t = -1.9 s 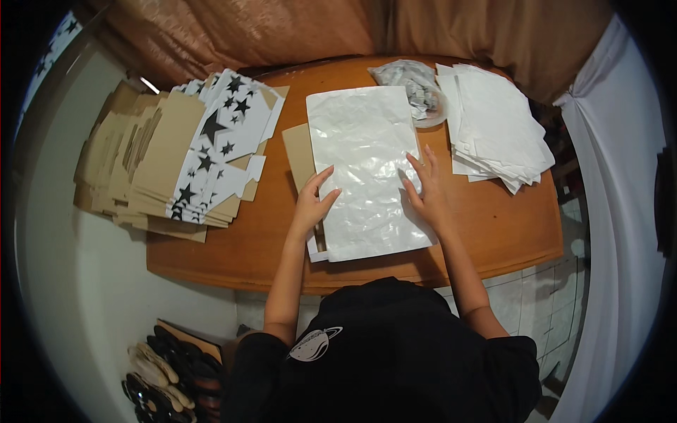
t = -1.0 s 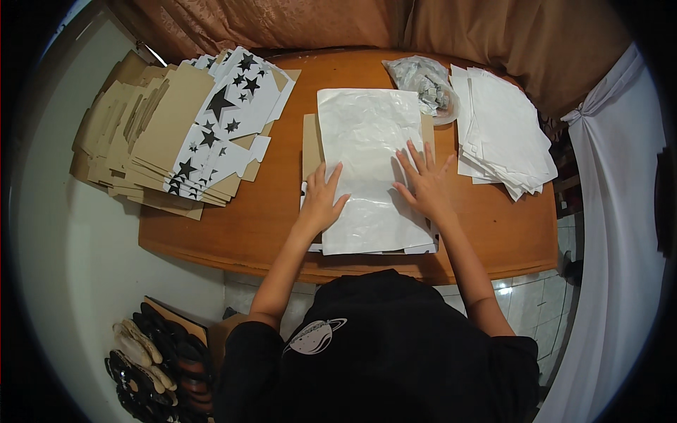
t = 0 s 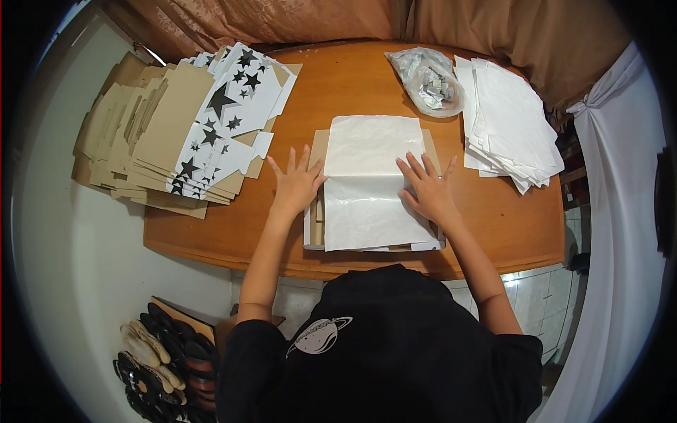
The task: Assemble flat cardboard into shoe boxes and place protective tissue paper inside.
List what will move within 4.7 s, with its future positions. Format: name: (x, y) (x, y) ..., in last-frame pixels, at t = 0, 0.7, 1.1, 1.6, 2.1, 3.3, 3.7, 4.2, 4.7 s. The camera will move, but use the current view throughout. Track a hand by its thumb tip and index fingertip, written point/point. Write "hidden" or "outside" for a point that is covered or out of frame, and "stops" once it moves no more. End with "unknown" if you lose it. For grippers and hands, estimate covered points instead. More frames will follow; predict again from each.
left hand: (329, 181)/(319, 155) (363, 243)/(379, 230) (355, 238)/(388, 222) (348, 250)/(388, 229) (348, 232)/(398, 219) (374, 184)/(381, 145) (422, 116)/(424, 105) (423, 123)/(417, 114) (392, 122)/(394, 103)
right hand: (404, 193)/(401, 161) (406, 196)/(401, 165) (408, 190)/(403, 164) (410, 193)/(407, 168) (403, 184)/(400, 162) (419, 173)/(418, 150) (438, 125)/(438, 111) (434, 107)/(438, 100) (451, 107)/(452, 98)

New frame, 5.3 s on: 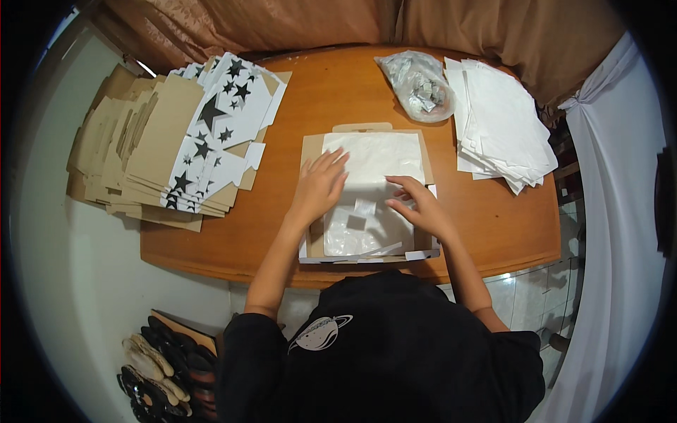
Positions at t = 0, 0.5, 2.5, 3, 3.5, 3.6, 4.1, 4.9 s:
white tissue paper sheet: (370, 190) (370, 190) (368, 226) stops
left hand: (344, 178)/(346, 156) (298, 164)/(298, 162) (312, 218)/(321, 214) (360, 248)/(362, 233) (374, 259)/(372, 257) stops
right hand: (391, 203)/(390, 182) (421, 166)/(430, 155) (427, 236)/(427, 241) (405, 242)/(400, 236) (407, 252)/(404, 252) (406, 255)/(405, 255) (407, 255)/(405, 256) (410, 253)/(408, 250)

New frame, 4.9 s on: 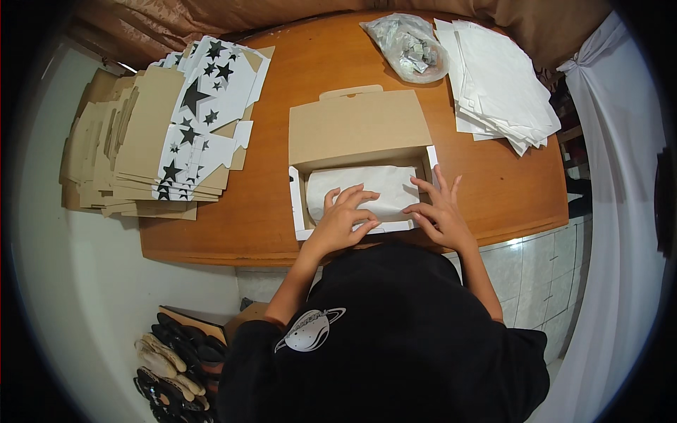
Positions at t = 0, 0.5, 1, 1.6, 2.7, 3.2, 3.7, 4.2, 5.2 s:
star-patterned cardboard shoe box: (362, 168) (362, 168) (363, 170) (359, 152) (358, 150) (359, 147) stops
left hand: (375, 227)/(372, 225) (368, 222)/(369, 212) (288, 156)/(276, 149) (249, 131)/(286, 116) (328, 204)/(320, 189) (353, 198)/(343, 186) (354, 200)/(346, 191) (345, 199)/(334, 185) (347, 192)/(341, 173)
right hand: (413, 219)/(411, 217) (409, 225)/(409, 218) (421, 152)/(435, 130) (440, 109)/(429, 92) (395, 183)/(392, 160) (394, 177)/(391, 156) (392, 179)/(390, 161) (393, 178)/(388, 163) (368, 182)/(373, 161)

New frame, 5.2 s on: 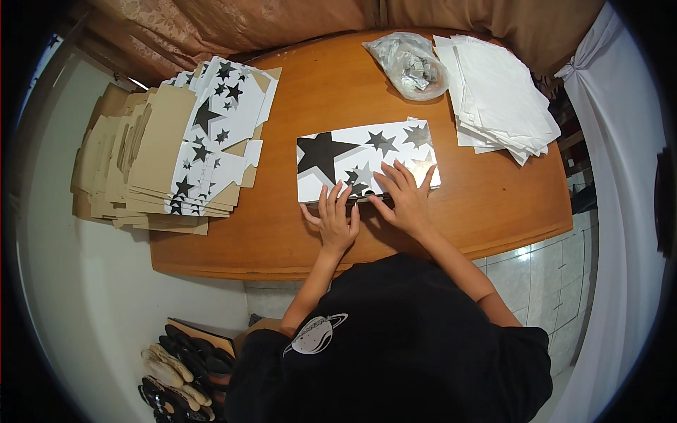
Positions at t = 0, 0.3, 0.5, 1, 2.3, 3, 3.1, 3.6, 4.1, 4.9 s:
star-patterned cardboard shoe box: (367, 162) (367, 163) (367, 163) (367, 162) (371, 161) (366, 162) (366, 163) (361, 158) (346, 159) (340, 202)
left hand: (354, 208)/(348, 189) (356, 207)/(349, 191) (363, 207)/(358, 196) (360, 200)/(359, 195) (335, 156)/(330, 130) (398, 183)/(379, 136) (419, 202)/(417, 146) (421, 187)/(433, 135) (407, 178)/(402, 120) (363, 240)/(341, 131)
right hand: (374, 197)/(378, 177) (371, 196)/(375, 178) (372, 196)/(370, 182) (372, 196)/(371, 184) (343, 187)/(334, 167) (432, 171)/(434, 154) (434, 192)/(435, 173) (439, 212)/(439, 194) (414, 192)/(418, 168) (388, 174)/(372, 138)

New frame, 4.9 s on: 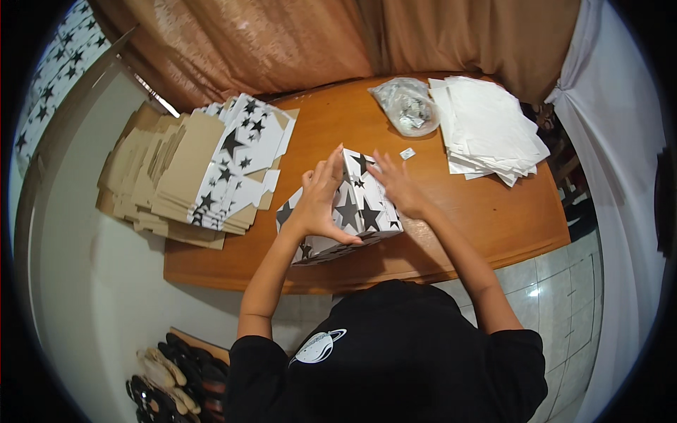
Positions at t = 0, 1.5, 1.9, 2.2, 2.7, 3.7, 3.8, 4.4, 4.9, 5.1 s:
star-patterned cardboard shoe box: (341, 209) (80, 171) hidden hidden hidden hidden hidden hidden hidden hidden
star-patterned cardboard shoe box blank: (219, 164) hidden hidden hidden hidden hidden hidden (210, 162) (229, 161) (249, 169)
left hand: (359, 244)/(341, 150) (152, 238)/(112, 209) (53, 168)/(32, 152) unknown
right hand: (382, 192)/(371, 164) (177, 136)/(157, 96) (86, 107)/(67, 60) unknown

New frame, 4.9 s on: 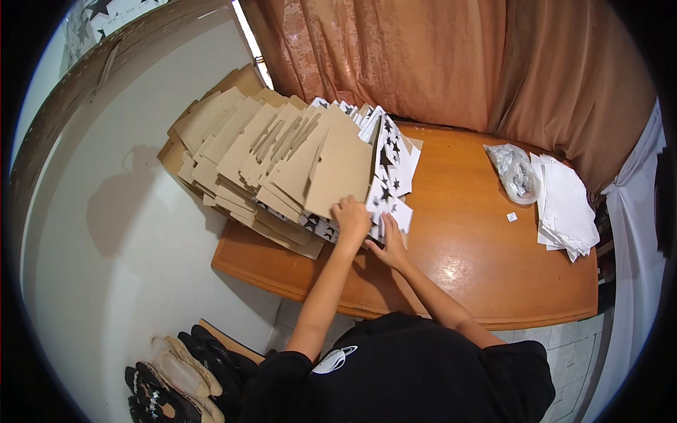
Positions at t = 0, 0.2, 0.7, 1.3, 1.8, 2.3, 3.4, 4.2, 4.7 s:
star-patterned cardboard shoe box blank: (365, 172) (389, 190) (436, 238) (478, 247) (473, 243) (481, 241) (477, 236) (478, 224) (478, 239)
left hand: (369, 214)/(360, 211) (415, 227)/(406, 225) (459, 284)/(457, 275) (449, 264)/(420, 247) (439, 240)/(418, 216) (433, 236)/(438, 217) (432, 242)/(441, 219) (437, 222)/(443, 205) (432, 265)/(435, 244)
right hand: (369, 243)/(383, 215) (394, 239)/(415, 209) (449, 288)/(460, 253) (501, 268)/(505, 259) (506, 258)/(510, 243) (512, 245)/(523, 224) (512, 252)/(517, 227) (518, 232)/(521, 215) (512, 266)/(525, 248)

